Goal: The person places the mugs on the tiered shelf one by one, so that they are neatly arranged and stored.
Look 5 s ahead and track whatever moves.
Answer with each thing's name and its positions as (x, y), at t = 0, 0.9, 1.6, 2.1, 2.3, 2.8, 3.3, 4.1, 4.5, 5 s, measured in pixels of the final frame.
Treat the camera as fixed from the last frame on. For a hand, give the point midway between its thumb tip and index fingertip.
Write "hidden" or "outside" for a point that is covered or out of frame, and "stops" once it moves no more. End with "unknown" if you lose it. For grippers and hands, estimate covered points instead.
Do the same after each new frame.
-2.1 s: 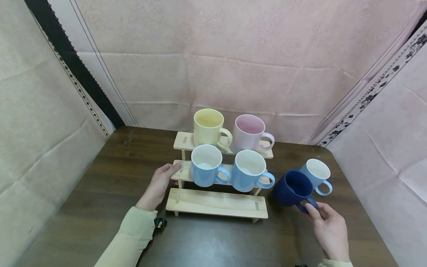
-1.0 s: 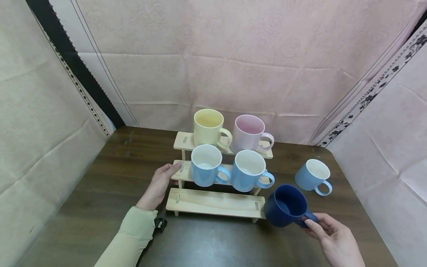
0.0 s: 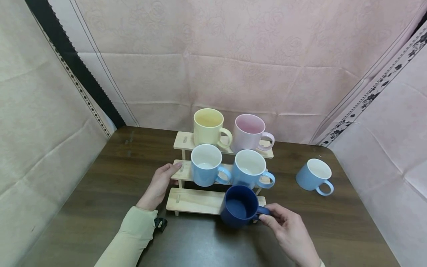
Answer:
dark blue mug: (240, 206) (211, 201) (206, 201) stops
right hand: (258, 213) (227, 209) (222, 208) (219, 208) (219, 208) (219, 210) (215, 212) (248, 210) (295, 197) (346, 188)

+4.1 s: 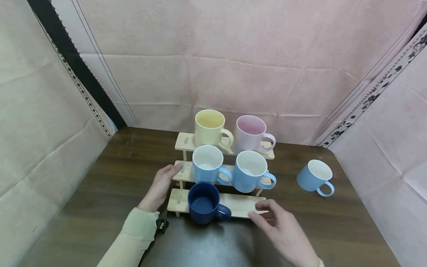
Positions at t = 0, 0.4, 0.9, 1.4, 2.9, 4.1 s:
right hand: (249, 210) (296, 198) (347, 189) (341, 190) (329, 189) (324, 190)

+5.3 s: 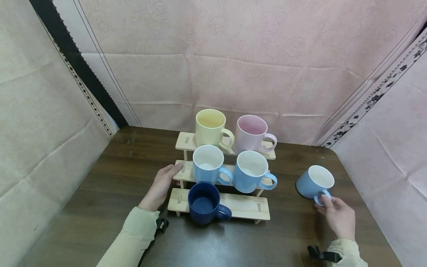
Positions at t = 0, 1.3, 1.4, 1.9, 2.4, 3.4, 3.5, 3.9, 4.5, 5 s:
light blue mug with white interior: (316, 182) (310, 187) (309, 187) (306, 189) (302, 191) (291, 197) (291, 198) (290, 201) (283, 205) (267, 208)
right hand: (320, 196) (318, 202) (317, 202) (315, 204) (314, 205) (306, 212) (305, 213) (304, 216) (299, 221) (284, 222)

